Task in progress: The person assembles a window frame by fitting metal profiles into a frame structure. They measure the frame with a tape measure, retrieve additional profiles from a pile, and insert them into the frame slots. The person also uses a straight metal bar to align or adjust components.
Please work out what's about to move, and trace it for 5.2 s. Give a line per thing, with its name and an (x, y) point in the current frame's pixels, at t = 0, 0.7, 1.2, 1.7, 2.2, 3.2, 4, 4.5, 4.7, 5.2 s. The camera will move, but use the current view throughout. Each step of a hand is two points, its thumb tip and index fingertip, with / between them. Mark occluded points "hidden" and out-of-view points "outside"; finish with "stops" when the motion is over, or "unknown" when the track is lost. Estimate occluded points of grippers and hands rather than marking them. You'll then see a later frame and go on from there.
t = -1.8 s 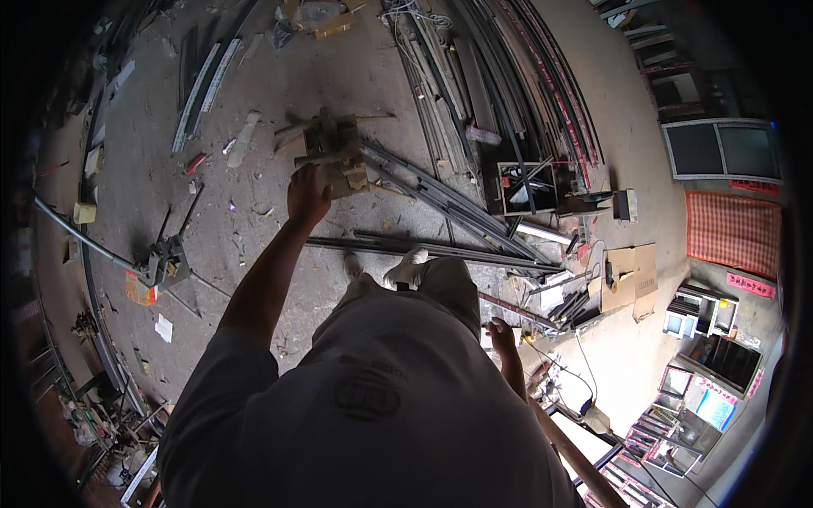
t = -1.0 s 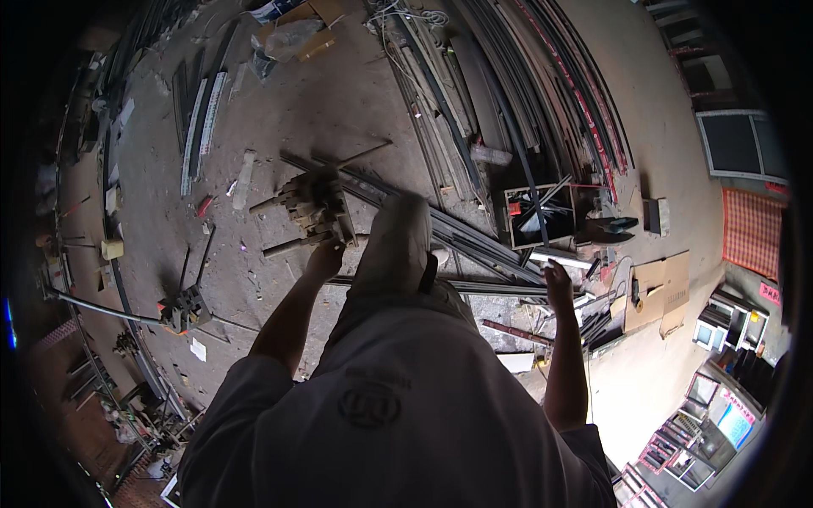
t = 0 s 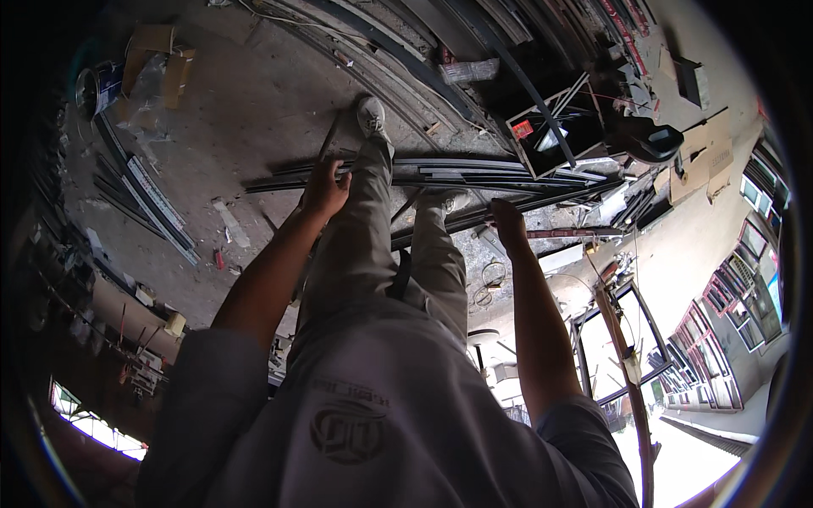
long gray metal profile with white protective film: (362, 80) (385, 95) (358, 79) (337, 58) (385, 90) (444, 128) (361, 115) (315, 111) (306, 118) (296, 101)
left hand: (349, 172)/(340, 162) (338, 186)/(329, 169) (331, 186)/(321, 169) (347, 190)/(341, 169) (371, 196)/(371, 182) (458, 161)/(471, 145) (368, 130)/(362, 115) (341, 137)/(337, 122) (326, 145)/(322, 129) (321, 129)/(318, 108)
right hand: (490, 212)/(489, 207) (434, 154)/(437, 149) (416, 133)/(419, 124) (419, 135)/(426, 133) (455, 209)/(459, 212) (556, 313)/(553, 297) (481, 301)/(490, 284) (472, 305)/(485, 287) (487, 299)/(499, 282) (462, 314)/(474, 297)

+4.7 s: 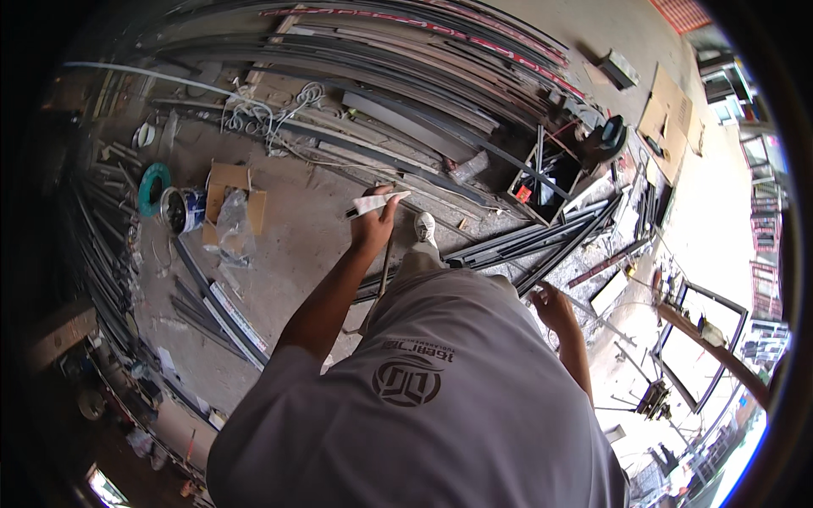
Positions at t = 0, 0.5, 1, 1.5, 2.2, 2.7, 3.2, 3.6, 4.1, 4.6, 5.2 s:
long gray metal profile with white protective film: (379, 201) (373, 199) (456, 189) (611, 326) (583, 394) (516, 445) (491, 459) (475, 480) (485, 495) outside outside
left hand: (396, 197)/(392, 190) (390, 197)/(385, 188) (469, 198)/(469, 188) (644, 320)/(634, 312) (637, 365)/(630, 346) (607, 361)/(611, 347) (574, 419)/(579, 410) (527, 487)/(530, 482) outside outside outside
right hand: (532, 295)/(538, 283) (519, 314)/(525, 304) (530, 336)/(534, 330) (567, 381)/(584, 382) (543, 429)/(534, 437) (503, 450)/(495, 455) (472, 460)/(469, 464) (452, 479)/(451, 483) (461, 495)/(459, 495) outside outside

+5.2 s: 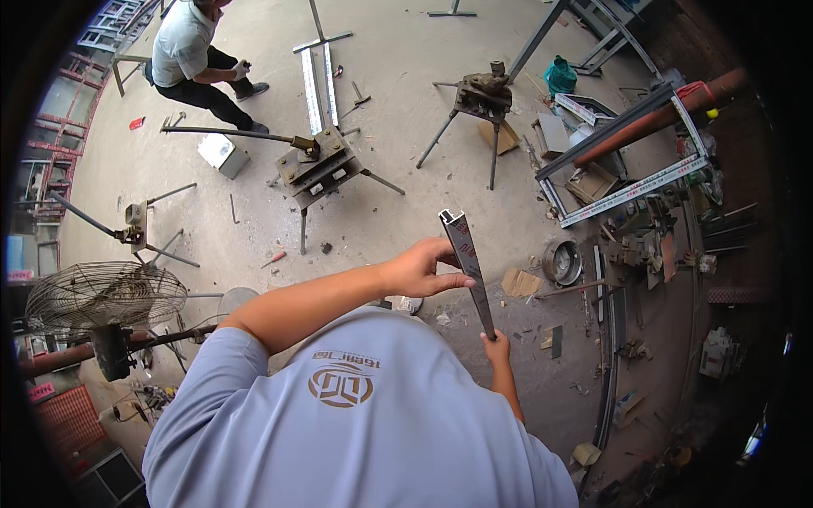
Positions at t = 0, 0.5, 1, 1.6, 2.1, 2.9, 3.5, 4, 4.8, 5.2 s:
long gray metal profile with white protective film: (476, 282) (493, 175) (488, 119) (448, 82) (403, 39) (314, 19) (222, 21) (210, 3) outside outside
left hand: (470, 285)/(472, 269) (478, 132)/(479, 119) (475, 73)/(470, 64) (369, 149)/(354, 150) (330, 87)/(323, 91) (266, 60)/(262, 67) (210, 23)/(215, 28) (197, 1)/(199, 4) outside outside
right hand: (481, 336)/(486, 334) (498, 242)/(501, 238) (505, 193)/(507, 191) (490, 119)/(490, 118) (430, 50)/(430, 46) (330, 15)/(328, 15) (232, 18)/(232, 17) (239, 4)/(243, 2) (236, 5)/(239, 6) outside

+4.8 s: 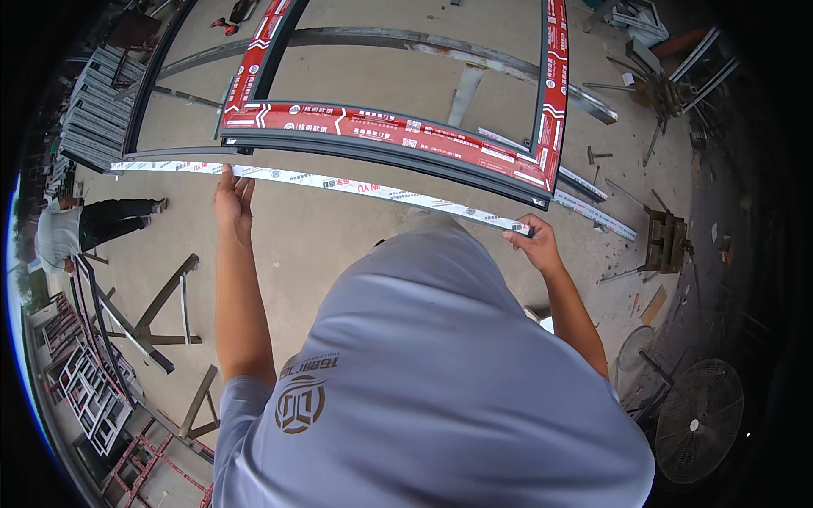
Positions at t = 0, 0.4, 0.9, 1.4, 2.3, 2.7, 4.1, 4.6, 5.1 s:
long gray metal profile with white protective film: (324, 182) (352, 153) (355, 152) (356, 151) (444, 166) (443, 166) (444, 165) (445, 166) (429, 162)
left hand: (224, 167)/(234, 166) (222, 138)/(233, 139) (224, 136)/(236, 144) (240, 131)/(233, 155) (439, 174)/(480, 132) (430, 173)/(474, 132) (432, 174)/(473, 132) (441, 175)/(480, 134) (438, 174)/(476, 133)
right hand: (506, 233)/(512, 229) (504, 194)/(496, 196) (506, 186)/(492, 194) (502, 184)/(485, 194) (489, 179)/(471, 190) (473, 179)/(462, 195) (480, 175)/(464, 193) (504, 178)/(480, 188) (530, 186)/(508, 198)

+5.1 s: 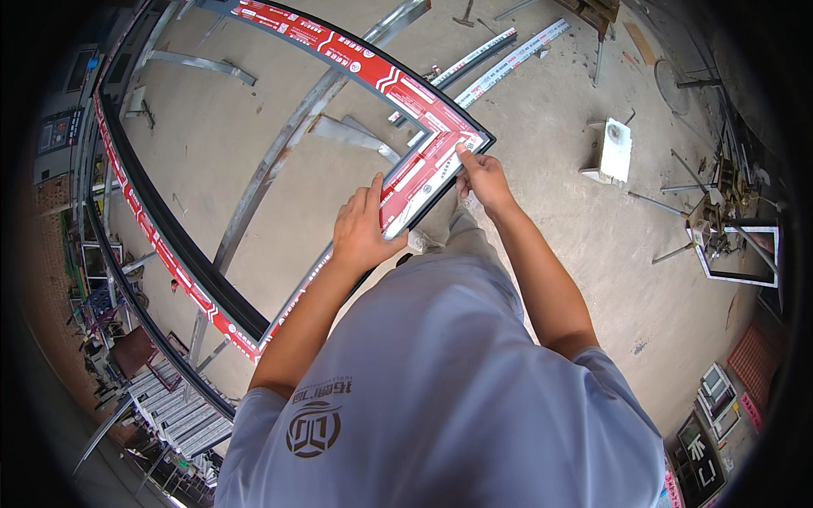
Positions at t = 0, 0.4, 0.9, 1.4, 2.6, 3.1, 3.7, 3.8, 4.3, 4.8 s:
long gray metal profile with white protective film: (385, 237) (342, 296) (331, 309) (309, 323) (308, 320) (320, 310) (342, 280) (342, 279) stops
left hand: (400, 234)/(377, 177) (348, 301)/(303, 271) (344, 305)/(300, 284) (346, 298)/(302, 279) (339, 303)/(296, 300) (339, 317)/(298, 321) (361, 279)/(304, 264) (362, 279)/(304, 264) (360, 279)/(303, 264) (355, 279)/(301, 264)
right hand: (459, 144)/(460, 172) (472, 139)/(473, 168) (477, 125)/(486, 154) (392, 248)/(351, 216) (377, 249)/(339, 216) (372, 258)/(338, 220) (370, 264)/(336, 228) (370, 264)/(335, 227) (386, 254)/(358, 213) (419, 205)/(408, 157)

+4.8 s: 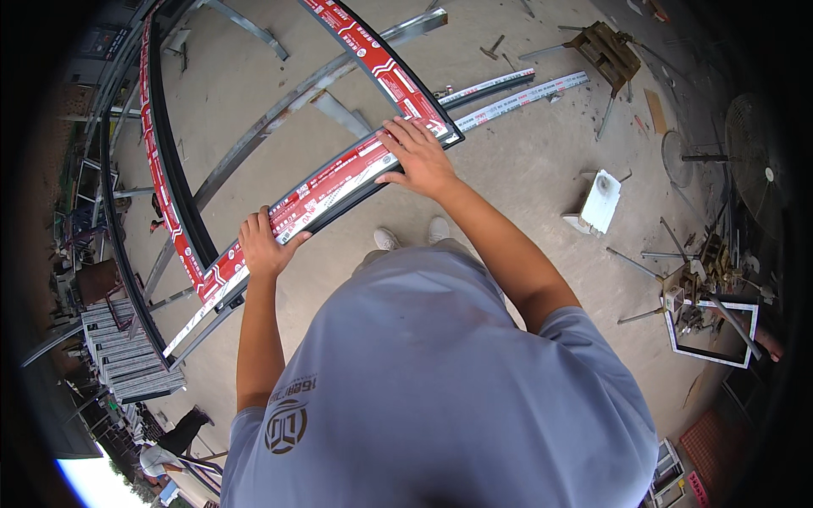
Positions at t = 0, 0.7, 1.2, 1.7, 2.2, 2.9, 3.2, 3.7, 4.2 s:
long gray metal profile with white protective film: (300, 225) (315, 209) (306, 221) (300, 230) (317, 263) (326, 275) (335, 263) (323, 253) (333, 233)
left hand: (308, 236)/(265, 209) (303, 238)/(261, 210) (304, 236)/(276, 208) (291, 244)/(289, 228) (309, 275)/(312, 256) (331, 284)/(332, 259) (343, 271)/(345, 245) (333, 257)/(335, 234) (310, 262)/(312, 243)
right hand: (380, 179)/(382, 134) (435, 150)/(459, 133) (436, 141)/(446, 129) (437, 150)/(447, 135) (471, 173)/(464, 162) (466, 174)/(467, 171) (433, 207)/(435, 204) (392, 256)/(383, 253) (427, 163)/(423, 174)

